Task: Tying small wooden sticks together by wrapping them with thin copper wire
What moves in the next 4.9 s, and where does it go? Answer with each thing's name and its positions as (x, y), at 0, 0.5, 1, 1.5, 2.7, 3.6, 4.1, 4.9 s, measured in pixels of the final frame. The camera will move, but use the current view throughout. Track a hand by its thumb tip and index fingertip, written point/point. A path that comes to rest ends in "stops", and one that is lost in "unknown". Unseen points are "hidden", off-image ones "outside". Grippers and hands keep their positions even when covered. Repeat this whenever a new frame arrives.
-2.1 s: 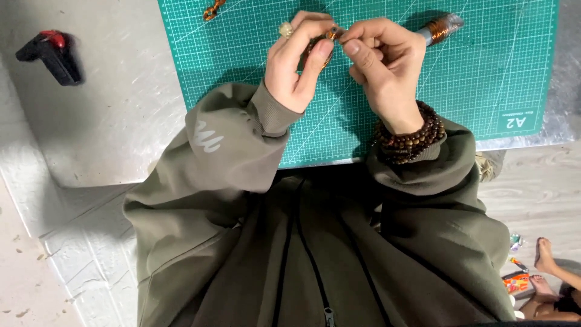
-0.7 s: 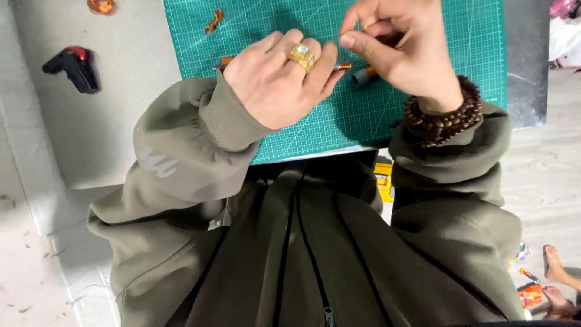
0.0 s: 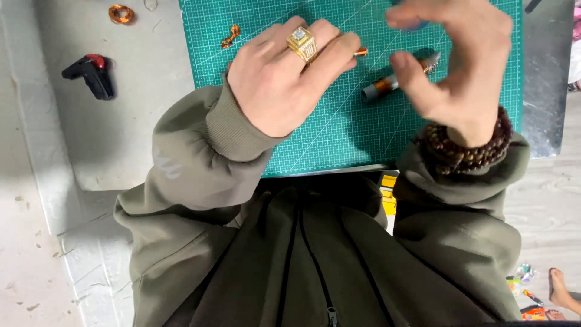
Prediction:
copper-wrapped stick piece: (313, 58) (243, 76) (243, 119) (370, 124) (320, 99) (326, 108) (320, 104) (313, 113)
left hand: (357, 46)/(349, 45) (363, 52)/(362, 42) (380, 109)/(365, 100) (362, 114)/(369, 104) (345, 94)/(345, 109) (354, 99)/(353, 107) (347, 97)/(345, 114) (344, 105)/(341, 127)
right hand: (400, 45)/(392, 21) (370, 57)/(376, 53) (374, 100)/(383, 96) (376, 113)/(385, 103) (348, 104)/(365, 94) (354, 105)/(362, 92) (356, 105)/(367, 100) (361, 105)/(362, 109)

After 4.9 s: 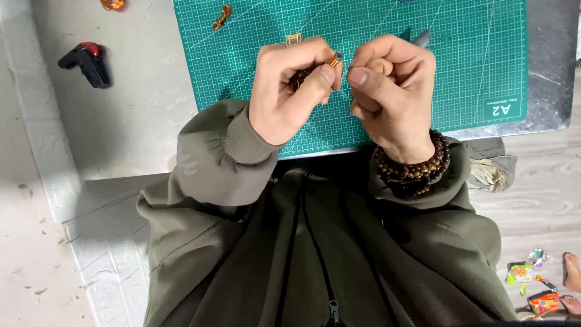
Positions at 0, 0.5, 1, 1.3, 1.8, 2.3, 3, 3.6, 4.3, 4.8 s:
copper-wrapped stick piece: (301, 76) (299, 80) (298, 82) (299, 84) (300, 88) (301, 99) (299, 107) (315, 65) stops
left hand: (333, 65)/(332, 91) (334, 66)/(329, 62) (334, 70)/(335, 61) (333, 71)/(335, 65) (339, 80)/(343, 72) (340, 96)/(346, 76) (334, 94)/(340, 89) (321, 36)/(333, 14) (308, 16)/(316, 20) (305, 22)/(311, 25)
right hand: (352, 67)/(354, 72) (356, 65)/(358, 68) (354, 68)/(356, 71) (348, 73)/(350, 71) (353, 63)/(357, 62) (358, 76)/(363, 74) (359, 79)/(360, 76) (337, 21)/(333, 14) (321, 18)/(316, 11) unknown

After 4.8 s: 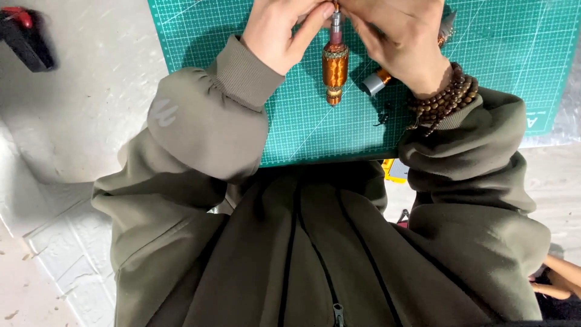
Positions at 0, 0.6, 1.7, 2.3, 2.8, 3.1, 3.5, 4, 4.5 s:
copper-wrapped stick piece: (335, 62) (336, 63) (335, 63) (334, 61) (336, 57) (336, 56) (334, 54) (332, 53) (327, 52)
left hand: (327, 8)/(332, 9) (329, 5)/outside (323, 5)/outside (325, 11)/outside (329, 4)/outside (331, 4)/outside (332, 4)/outside (334, 7)/outside (338, 12)/outside

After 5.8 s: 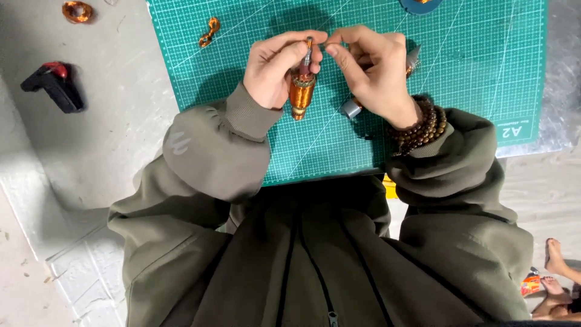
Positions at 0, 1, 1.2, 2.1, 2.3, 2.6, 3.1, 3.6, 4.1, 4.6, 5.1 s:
copper-wrapped stick piece: (302, 85) (299, 84) (302, 85) (299, 83) (299, 85) (298, 86) (301, 89) (306, 87) (305, 90) (295, 75) (293, 76)
left hand: (305, 45)/(323, 35) (298, 45)/(309, 44) (300, 47)/(304, 50) (298, 47)/(306, 45) (297, 46)/(307, 42) (297, 45)/(307, 36) (301, 52)/(313, 35) (312, 59)/(318, 32) (320, 62)/(308, 48) (319, 67)/(313, 48) (314, 66)/(312, 54)
right hand: (328, 46)/(329, 44) (331, 47)/(332, 13) (332, 47)/outside (442, 304)/(462, 291) (340, 77)/(336, 81) (310, 41)/(312, 28) (315, 44)/(318, 51) (321, 40)/(320, 50) (321, 43)/(322, 48) (320, 52)/(323, 52) (317, 57)/(320, 42)

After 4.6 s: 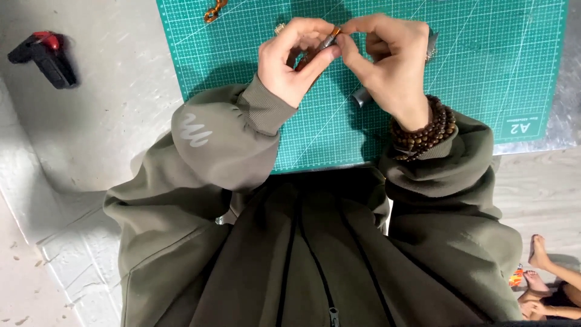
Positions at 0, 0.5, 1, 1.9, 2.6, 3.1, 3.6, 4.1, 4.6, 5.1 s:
copper-wrapped stick piece: (310, 57) (307, 58) (309, 56) (303, 45) (307, 53) (307, 53) (308, 54) (304, 56) (300, 47) (317, 59)
left hand: (336, 50)/(332, 29) (330, 49)/(329, 36) (332, 48)/(330, 37) (328, 39)/(321, 21) (328, 43)/(327, 31) (329, 46)/(329, 34) (330, 44)/(329, 30) (327, 44)/(326, 30) (325, 40)/(325, 26) (336, 60)/(335, 47)
right hand: (338, 33)/(342, 34) (334, 39)/(340, 23) (333, 35)/(338, 24) (341, 27)/(339, 29) (333, 29)/(336, 16) (331, 32)/(336, 25) (330, 33)/(337, 26) (335, 30)/(333, 25) (336, 38)/(333, 37) unknown

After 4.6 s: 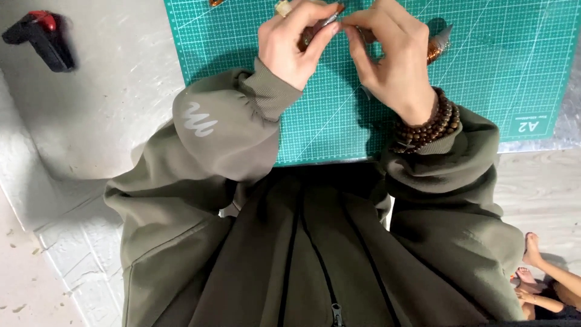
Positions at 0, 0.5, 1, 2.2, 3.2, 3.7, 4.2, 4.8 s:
copper-wrapped stick piece: (309, 35) (326, 48) (325, 47) (307, 50) (307, 52) (301, 34) (304, 31) (296, 36)
left hand: (335, 29)/(336, 13) (345, 50)/(345, 36) (347, 49)/(347, 37) (322, 33)/(337, 34) (325, 29)/(329, 25) (324, 17)/(328, 8) (326, 23)/(333, 8) (320, 21)/(327, 42)

